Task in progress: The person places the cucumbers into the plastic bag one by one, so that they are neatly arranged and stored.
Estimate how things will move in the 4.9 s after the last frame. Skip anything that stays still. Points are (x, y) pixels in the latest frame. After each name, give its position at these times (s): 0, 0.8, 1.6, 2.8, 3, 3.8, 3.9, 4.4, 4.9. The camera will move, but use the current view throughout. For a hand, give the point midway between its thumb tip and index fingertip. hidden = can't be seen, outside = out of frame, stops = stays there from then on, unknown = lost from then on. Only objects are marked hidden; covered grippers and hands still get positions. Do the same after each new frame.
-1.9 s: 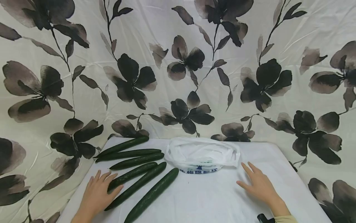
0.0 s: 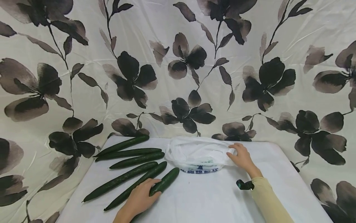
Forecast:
dark green cucumber: (152, 193) (153, 193) (156, 191) (160, 181) (162, 177) (176, 154) (177, 152) (182, 142) (191, 134)
left hand: (157, 185) (163, 181) (163, 182) (168, 173) (170, 169) (184, 150) (184, 148) (189, 141) (198, 134)

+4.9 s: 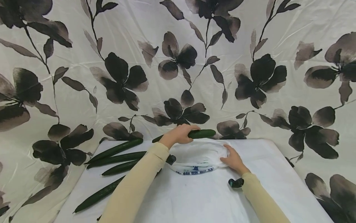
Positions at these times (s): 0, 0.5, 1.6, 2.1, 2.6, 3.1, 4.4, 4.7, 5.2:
dark green cucumber: (185, 135) (191, 138) (197, 147) (196, 148) (193, 145) stops
left hand: (192, 135) (197, 137) (200, 146) (200, 147) (195, 144) (192, 144) (183, 145) (181, 145) (181, 147)

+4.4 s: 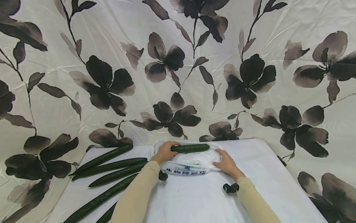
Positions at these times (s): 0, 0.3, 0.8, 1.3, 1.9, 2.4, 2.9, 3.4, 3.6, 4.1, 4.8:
left hand: (174, 148) (173, 149) (172, 151) (169, 156) (166, 156) (152, 164) (136, 181) (127, 192) (126, 194) (128, 194) (128, 190)

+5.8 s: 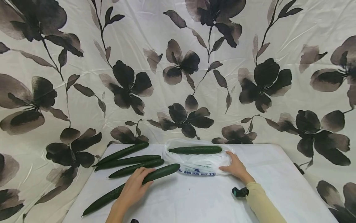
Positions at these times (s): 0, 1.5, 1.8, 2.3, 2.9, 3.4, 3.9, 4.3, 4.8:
dark green cucumber: (146, 179) (179, 154) (183, 152) (193, 151) (203, 151) (202, 152) (198, 153) stops
left hand: (150, 175) (182, 153) (185, 151) (195, 150) (205, 152) (205, 152) (200, 152) stops

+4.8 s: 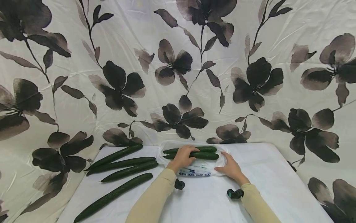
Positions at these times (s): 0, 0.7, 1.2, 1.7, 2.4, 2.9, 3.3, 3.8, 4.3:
left hand: (193, 154) (191, 153) (192, 153) (191, 154) (191, 156) (190, 156) (190, 156) (186, 151) (173, 154)

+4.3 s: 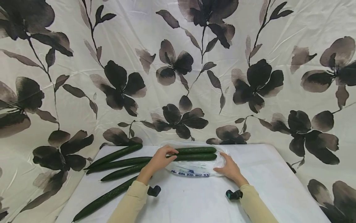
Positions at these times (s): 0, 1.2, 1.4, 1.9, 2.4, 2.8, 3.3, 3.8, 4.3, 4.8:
dark green cucumber: (112, 195) (112, 195) (112, 195) (111, 192) (113, 192) (114, 192) (122, 185) (137, 176) (156, 163) (174, 154)
left hand: (173, 154) (128, 178) (122, 181) (116, 187) (120, 188) (122, 185) (131, 180) (144, 173) (159, 162) (173, 153)

